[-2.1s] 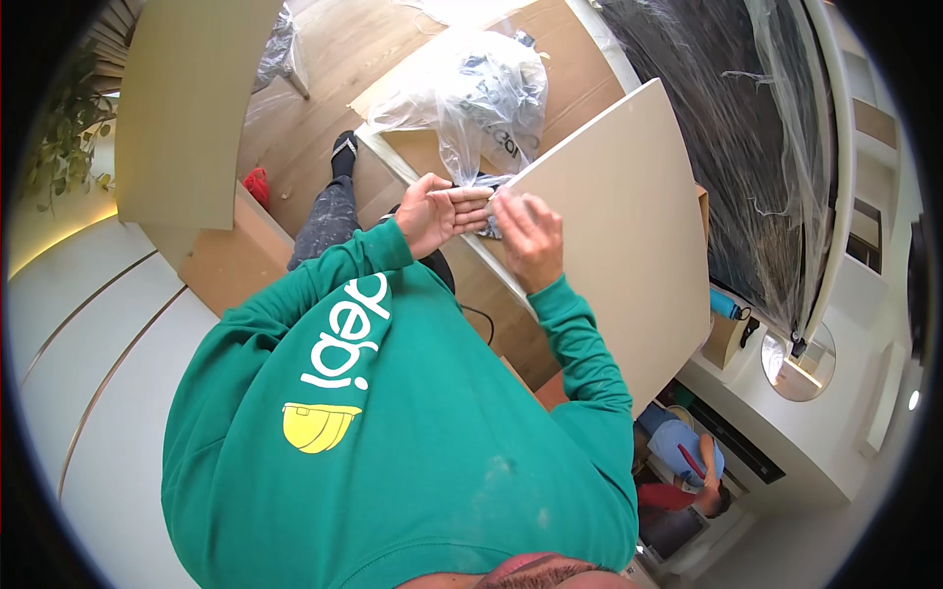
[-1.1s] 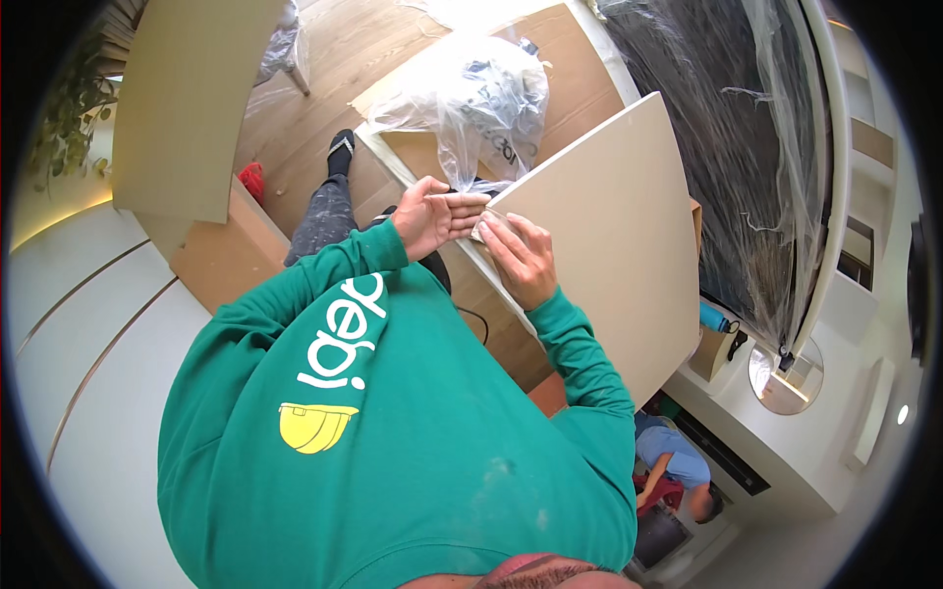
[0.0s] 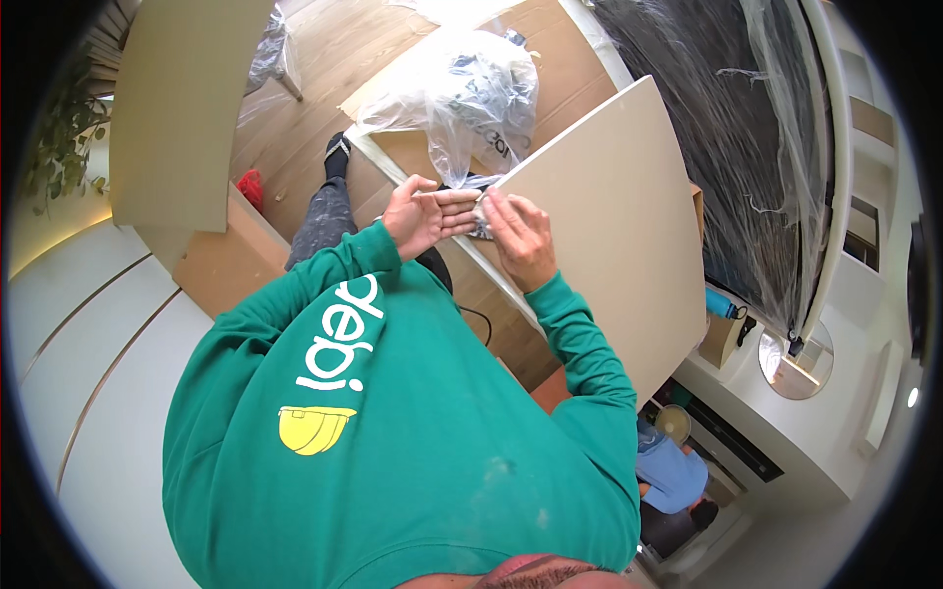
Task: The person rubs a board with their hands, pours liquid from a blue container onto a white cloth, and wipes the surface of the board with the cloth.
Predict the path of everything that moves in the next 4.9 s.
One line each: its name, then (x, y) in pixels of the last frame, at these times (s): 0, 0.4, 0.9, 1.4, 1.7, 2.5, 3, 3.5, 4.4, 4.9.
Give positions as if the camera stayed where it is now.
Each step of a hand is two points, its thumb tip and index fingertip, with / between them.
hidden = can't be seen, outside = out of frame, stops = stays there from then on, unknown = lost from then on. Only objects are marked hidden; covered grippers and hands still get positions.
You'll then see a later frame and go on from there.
large beige board: (611, 233) (614, 231) (619, 238) (621, 226) (621, 226) (621, 226) (628, 253) (619, 251) stops
small piece of sandpaper: (483, 206) (609, 187) (534, 208) (507, 173) (627, 88) (601, 302) (611, 336) (605, 347) (525, 271) (601, 349)
left hand: (434, 181)/(482, 195) (503, 199)/(495, 200) (450, 228)/(470, 217) (409, 187)/(414, 181) (414, 182)/(419, 181) (602, 104)/(579, 116) (448, 187)/(447, 179) (465, 174)/(457, 180) (479, 119)/(474, 137) (462, 145)/(461, 166)
right hand: (493, 231)/(485, 208) (610, 205)/(617, 181) (533, 226)/(538, 200) (513, 205)/(500, 181) (628, 99)/(627, 85) (603, 315)/(603, 301) (614, 349)/(614, 332) (611, 360)/(612, 342) (508, 290)/(526, 267) (584, 358)/(607, 346)

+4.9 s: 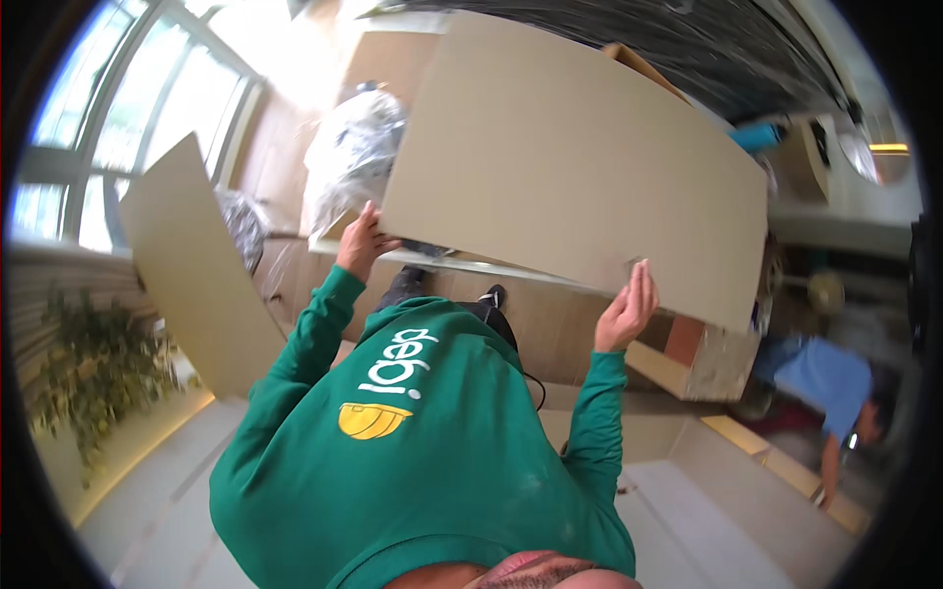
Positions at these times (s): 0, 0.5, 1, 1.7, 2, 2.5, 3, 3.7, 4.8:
large beige board: (582, 169) (582, 169) (576, 159) (584, 169) (587, 169) (595, 167) (600, 169) (607, 178) (607, 178)
small piece of sandpaper: (637, 271) (400, 244) (393, 250) (393, 253) (385, 278) (388, 249) (396, 300) (562, 314) (697, 420)
left hand: (369, 202)/(391, 213) (365, 260)/(394, 260) (351, 196)/(411, 216) (352, 197)/(412, 222) (351, 197)/(412, 222) (350, 199)/(409, 222) (390, 211)/(413, 217) (413, 196)/(403, 159) (728, 294)/(752, 278)
right hand: (626, 292)/(638, 263) (414, 261)/(397, 237) (406, 271)/(390, 247) (402, 268)/(391, 243) (400, 294)/(385, 268) (402, 262)/(388, 238) (413, 316)/(395, 295) (547, 332)/(562, 315) (690, 426)/(699, 421)

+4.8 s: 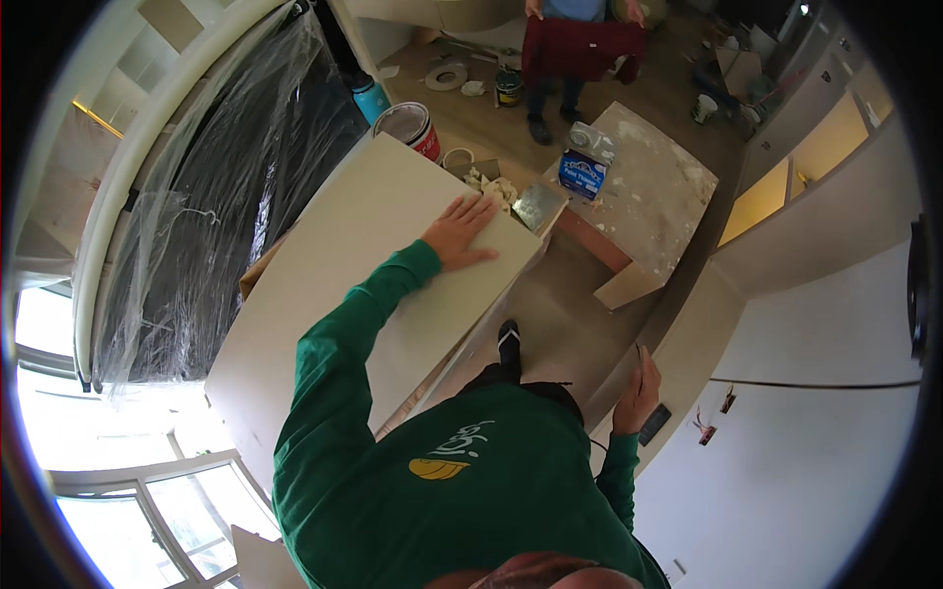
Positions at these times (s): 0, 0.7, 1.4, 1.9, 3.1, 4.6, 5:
large beige board: (361, 287) (361, 287) (361, 287) (361, 287) (361, 287) (288, 329) (328, 309)
small piece of sandpaper: (641, 355) (651, 289) (646, 193) (599, 215) hidden hidden hidden
left hand: (493, 254)/(493, 202) (424, 187)/(404, 146) (370, 186)/(338, 182) (249, 335)/(226, 343) (406, 386)/(358, 386) (250, 463)/(254, 445) (299, 468)/(304, 450)
right hand: (641, 370)/(646, 351) (653, 302)/(654, 286) (651, 201)/(649, 194) (605, 213)/(600, 209) (538, 158)/(534, 157) (359, 342)/(306, 355) (398, 391)/(396, 381)

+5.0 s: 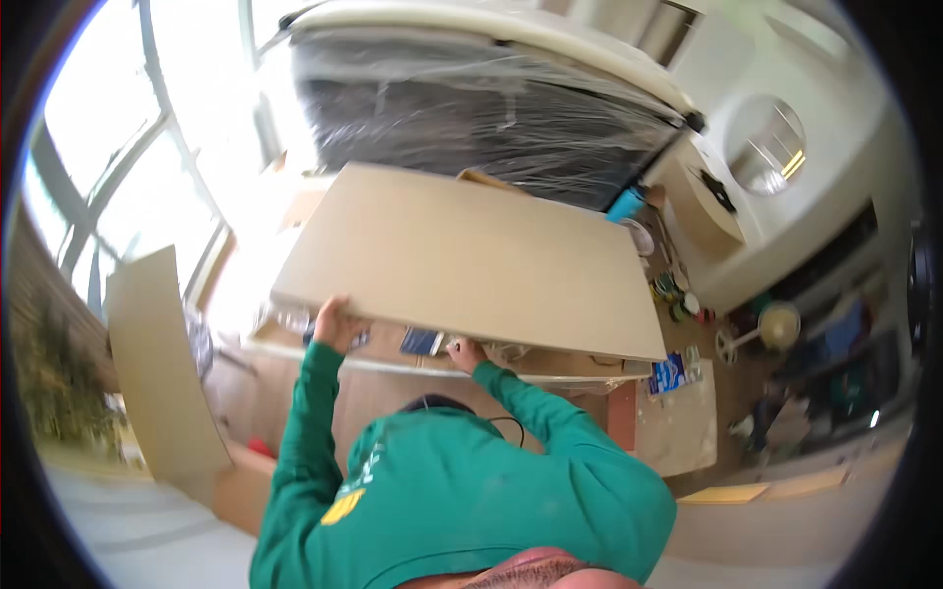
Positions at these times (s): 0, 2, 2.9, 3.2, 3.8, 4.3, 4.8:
large beige board: (479, 258) (534, 282) stops
white cloth wad: hidden (577, 427) (664, 340) (667, 318) (696, 345) (705, 360) (703, 366)
blue paint thinner can: (672, 373) (672, 373) (672, 373) (675, 366) (754, 364) (763, 365) (764, 369)
left hand: (344, 298)/(360, 294) (584, 406)/(590, 409) (653, 317)/(669, 327) (655, 296)/(668, 302) (687, 328)/(702, 330) (695, 343)/(707, 345) (693, 350)/(703, 354)
right hand: (448, 352)/(451, 346) (602, 448)/(601, 445) (657, 390)/(687, 392) (656, 380)/(678, 378) (738, 387)/(758, 366) (751, 384)/(764, 352) (750, 385)/(759, 356)

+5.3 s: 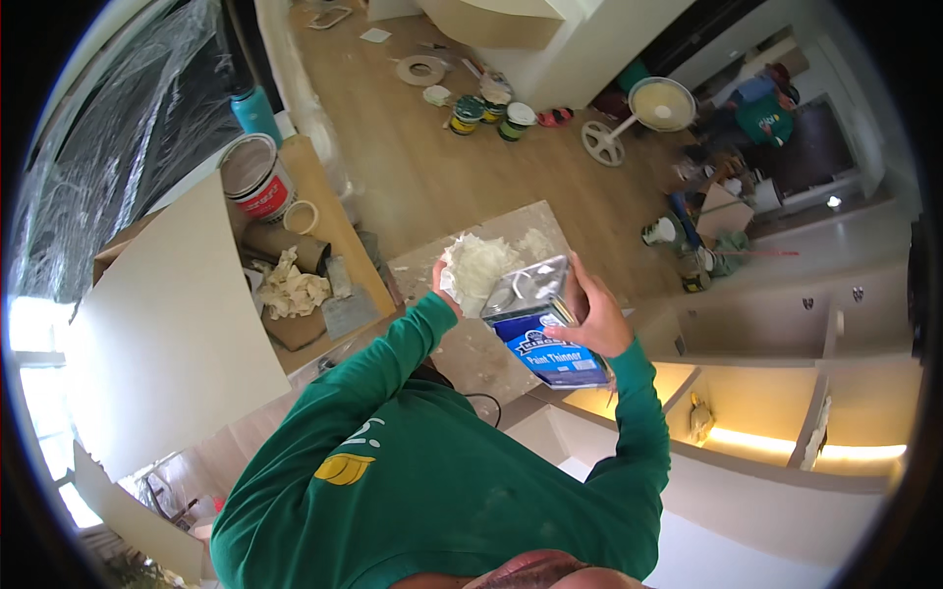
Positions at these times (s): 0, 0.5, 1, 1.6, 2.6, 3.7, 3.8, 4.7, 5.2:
white cloth wad: (479, 271) (496, 286) (472, 280) (241, 282) (175, 286) (204, 262) (151, 299) (144, 261) (129, 274)
blue paint thinner can: (544, 325) (556, 350) (555, 333) (520, 352) (512, 359) stops
left hand: (451, 250)/(485, 243) (468, 260)/(500, 258) (453, 252)/(483, 250) (209, 265)/(237, 230) (199, 293)/(182, 266) (106, 436)/(103, 439) (111, 432)/(111, 428) (103, 425)/(114, 437) (103, 429)/(117, 441)
right hand: (551, 333)/(580, 256) (552, 344)/(579, 273) (544, 357)/(587, 300) (494, 367)/(537, 370) (449, 416)/(459, 409) (193, 270)/(195, 234) (145, 317)/(138, 277) (137, 265)/(137, 238) (123, 287)/(120, 256)

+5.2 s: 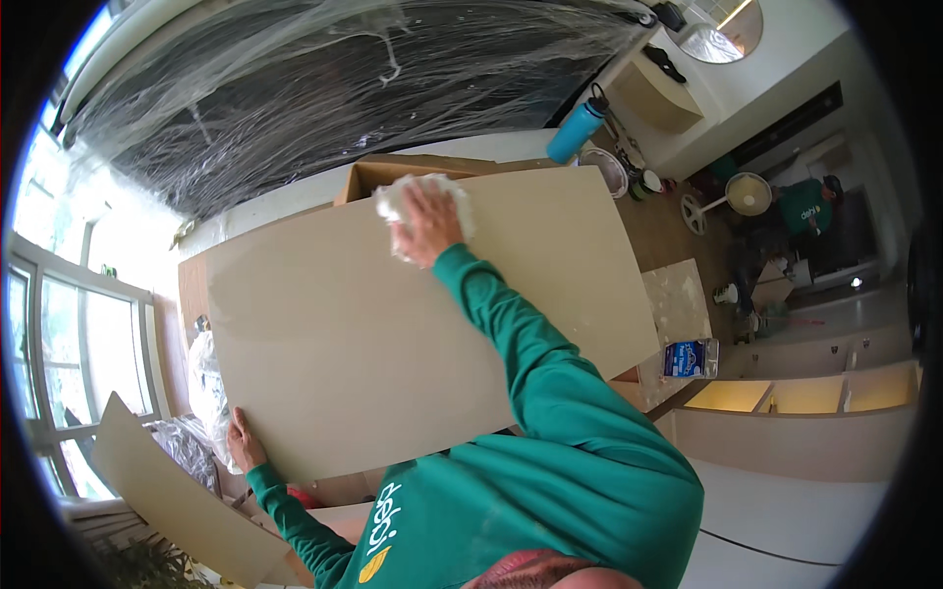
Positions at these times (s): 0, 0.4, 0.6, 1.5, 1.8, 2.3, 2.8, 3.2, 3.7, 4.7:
white cloth wad: (423, 215) (590, 213) (630, 341) (636, 330) (437, 366) (629, 319) (613, 321) (382, 403) (596, 288) (607, 335)
left hand: (234, 410)/(247, 427) (212, 408)/(227, 420) (211, 398)/(215, 406) (232, 350)/(218, 353) (224, 361)/(210, 360) (224, 361)/(212, 355) (214, 385)/(223, 392) (218, 385)/(228, 398) (227, 383)/(234, 391) (216, 388)/(215, 382)
right hand: (398, 226)/(409, 188) (570, 208)/(591, 186) (602, 338)/(626, 309) (612, 318)/(640, 302) (406, 388)/(407, 352) (599, 299)/(630, 288) (586, 319)/(611, 299) (375, 419)/(365, 379) (569, 282)/(593, 262) (577, 330)/(609, 309)

